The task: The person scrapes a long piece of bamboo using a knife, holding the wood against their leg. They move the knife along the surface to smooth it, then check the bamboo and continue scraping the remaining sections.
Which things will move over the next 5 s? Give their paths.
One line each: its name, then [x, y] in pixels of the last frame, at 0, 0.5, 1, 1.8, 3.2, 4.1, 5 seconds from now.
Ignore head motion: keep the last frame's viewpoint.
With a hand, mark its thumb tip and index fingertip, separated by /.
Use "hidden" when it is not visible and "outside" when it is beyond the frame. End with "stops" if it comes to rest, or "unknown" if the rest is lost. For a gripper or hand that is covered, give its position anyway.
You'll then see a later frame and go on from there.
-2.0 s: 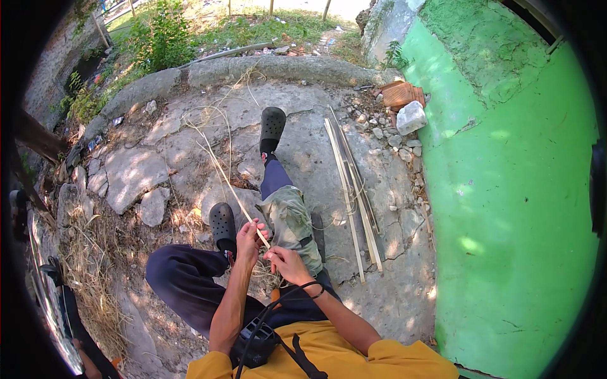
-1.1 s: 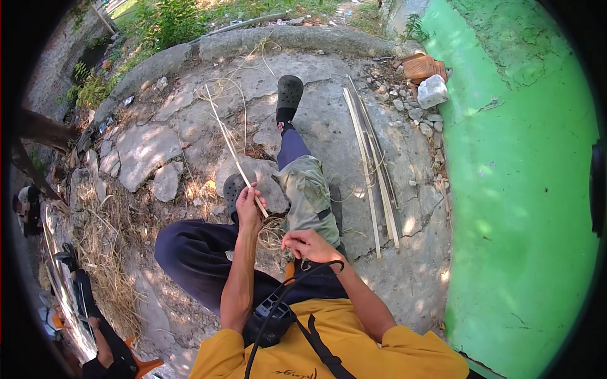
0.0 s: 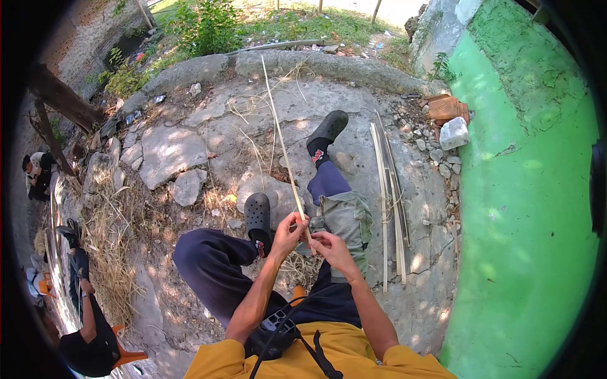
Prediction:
long thin bamboo strip: [285, 152] [308, 141] [304, 155] [307, 148] [373, 146] [353, 142] [291, 190]
left hand: [305, 217]/[305, 217] [315, 219]/[320, 217] [316, 221]/[314, 220] [316, 220]/[318, 214] [333, 248]/[329, 243] [333, 250]/[330, 235] [313, 219]/[315, 214]
right hand: [312, 239]/[310, 235] [319, 244]/[314, 241] [318, 244]/[311, 242] [323, 241]/[312, 240] [352, 203]/[343, 201] [342, 209]/[336, 204] [337, 232]/[335, 229]

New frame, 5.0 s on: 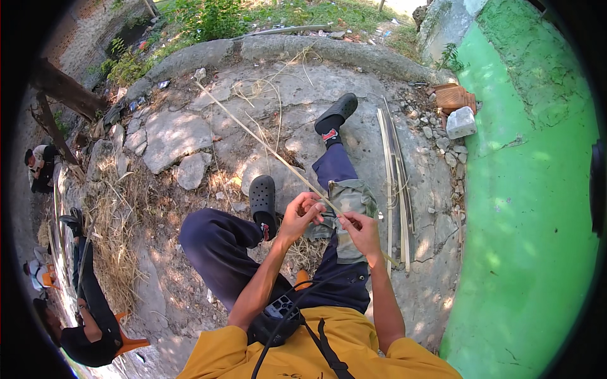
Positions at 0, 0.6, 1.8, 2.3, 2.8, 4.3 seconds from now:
long thin bamboo strip: [296, 172] [277, 175] [274, 180] [267, 158] [261, 169] [280, 163]
left hand: [318, 202]/[320, 197] [315, 201]/[317, 199] [316, 201]/[320, 198] [314, 198]/[319, 196] [309, 194]/[311, 190] [278, 160]/[281, 156]
right hand: [342, 215]/[341, 212] [342, 219]/[342, 213] [343, 216]/[345, 212] [342, 221]/[337, 227] [353, 219]/[351, 217] [356, 265]/[376, 253]

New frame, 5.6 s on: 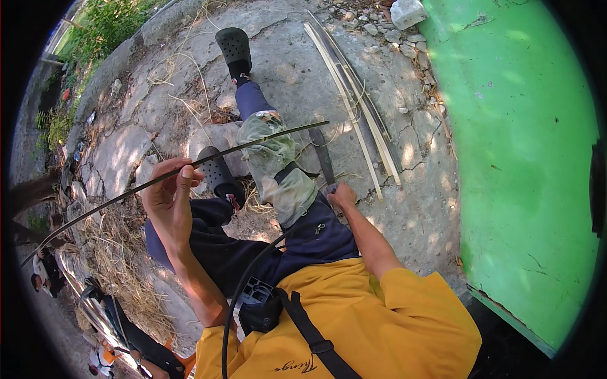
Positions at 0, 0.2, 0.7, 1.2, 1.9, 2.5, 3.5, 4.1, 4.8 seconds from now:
long thin bamboo strip: [171, 173] [167, 178] [156, 190] [129, 204] [198, 237] [244, 207] [230, 199] [161, 122] [159, 140]
machete with dark blade: [323, 159] [325, 159] [328, 162] [336, 155] [363, 116] [274, 135] [317, 120] [387, 113] [373, 113]
left hand: [186, 164]/[188, 157] [191, 164]/[191, 159] [200, 167]/[200, 161] [191, 171]/[193, 165] [256, 188]/[260, 177] [268, 194]/[253, 166] [230, 202]/[231, 198] [176, 101]/[178, 99] [175, 115]/[176, 116]
right hand: [328, 194]/[341, 183] [328, 194]/[342, 182] [329, 190]/[343, 181] [338, 174]/[346, 180] [367, 172]/[361, 180] [306, 183]/[322, 173] [331, 172]/[345, 171] [391, 168]/[393, 174] [382, 175]/[389, 176]

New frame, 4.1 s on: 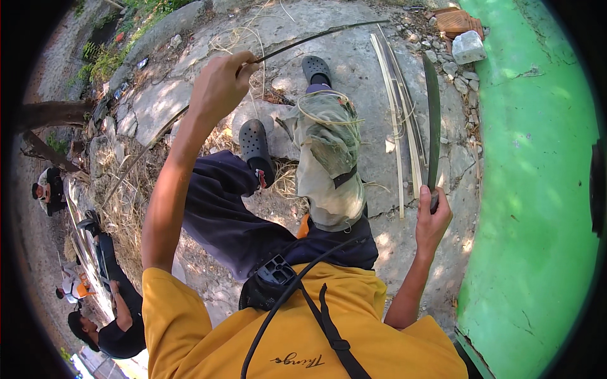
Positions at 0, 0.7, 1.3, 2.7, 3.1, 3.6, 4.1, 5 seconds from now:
long thin bamboo strip: [228, 76] [218, 92] [305, 152] [335, 147] [324, 161] [336, 148] stops
machete with dark blade: [433, 133] [422, 128] [352, 128] [301, 139] [306, 130] [299, 141] [293, 140] [300, 133]
left hand: [249, 61]/[250, 61] [241, 75]/[241, 77] [313, 144]/[310, 152] [317, 164]/[310, 171] [304, 188]/[298, 193] [321, 161]/[320, 166] [319, 165]/[318, 172] [311, 174]/[309, 181]
right hand: [424, 183]/[424, 191] [416, 186]/[421, 190] [374, 184]/[381, 182] [332, 176]/[356, 179] [339, 170]/[355, 174] [333, 177]/[355, 177] [329, 178]/[352, 178] [331, 172]/[353, 177]

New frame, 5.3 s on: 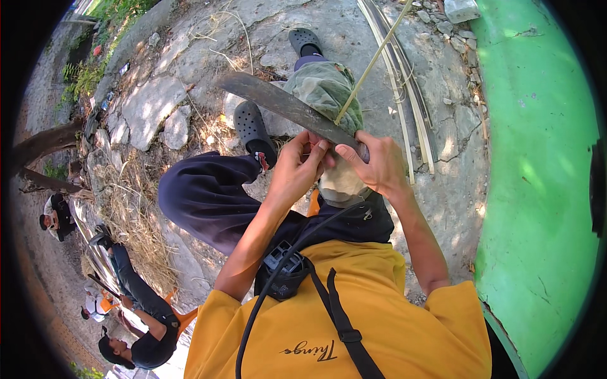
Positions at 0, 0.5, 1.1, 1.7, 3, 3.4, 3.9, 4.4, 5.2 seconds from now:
long thin bamboo strip: [339, 118] [338, 115] [335, 124] [336, 122] [333, 138] [321, 158] [346, 121] [342, 123] [327, 145]
machete with dark blade: [299, 111] [295, 109] [290, 121] [292, 115] [301, 100] [306, 99] [296, 110] [296, 115] [305, 98]
left hand: [325, 139]/[325, 148] [316, 149]/[315, 158] [322, 142]/[324, 150] [308, 160]/[311, 170] [316, 160]/[319, 173] [290, 203]/[290, 203] [333, 137]/[329, 143] [324, 145]/[326, 161] [291, 194]/[291, 207]
right hand: [334, 147]/[360, 150] [330, 141]/[358, 147] [330, 147]/[352, 146] [326, 144]/[355, 147] [339, 134]/[362, 142] [343, 135]/[363, 140] [337, 144]/[360, 148] [333, 146]/[357, 148] [338, 135]/[361, 145]

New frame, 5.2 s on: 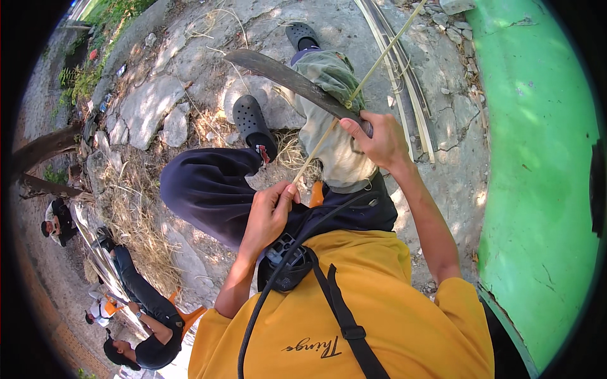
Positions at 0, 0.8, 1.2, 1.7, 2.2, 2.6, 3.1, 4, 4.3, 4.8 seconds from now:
long thin bamboo strip: [327, 133] [350, 108] [350, 111] [348, 111] [327, 138] [348, 114] [350, 111] [343, 99] [338, 84] [334, 93]
machete with dark blade: [303, 87] [299, 91] [297, 93] [296, 96] [299, 94] [297, 100] [297, 93] [300, 90] [304, 80] [284, 80]
left hand: [292, 182]/[292, 196] [332, 134]/[330, 148] [327, 144]/[325, 157] [334, 135]/[332, 147] [290, 179]/[285, 190] [316, 150]/[316, 154] [316, 149]/[317, 158] [319, 132]/[324, 134] [317, 114]/[322, 117] [317, 113]/[320, 118]
right hand: [338, 122]/[360, 132] [332, 123]/[356, 131] [335, 126]/[357, 133] [332, 125]/[355, 135] [331, 124]/[358, 133] [328, 128]/[353, 132] [333, 124]/[353, 132] [345, 142]/[365, 117] [338, 121]/[369, 102] [325, 118]/[353, 120]

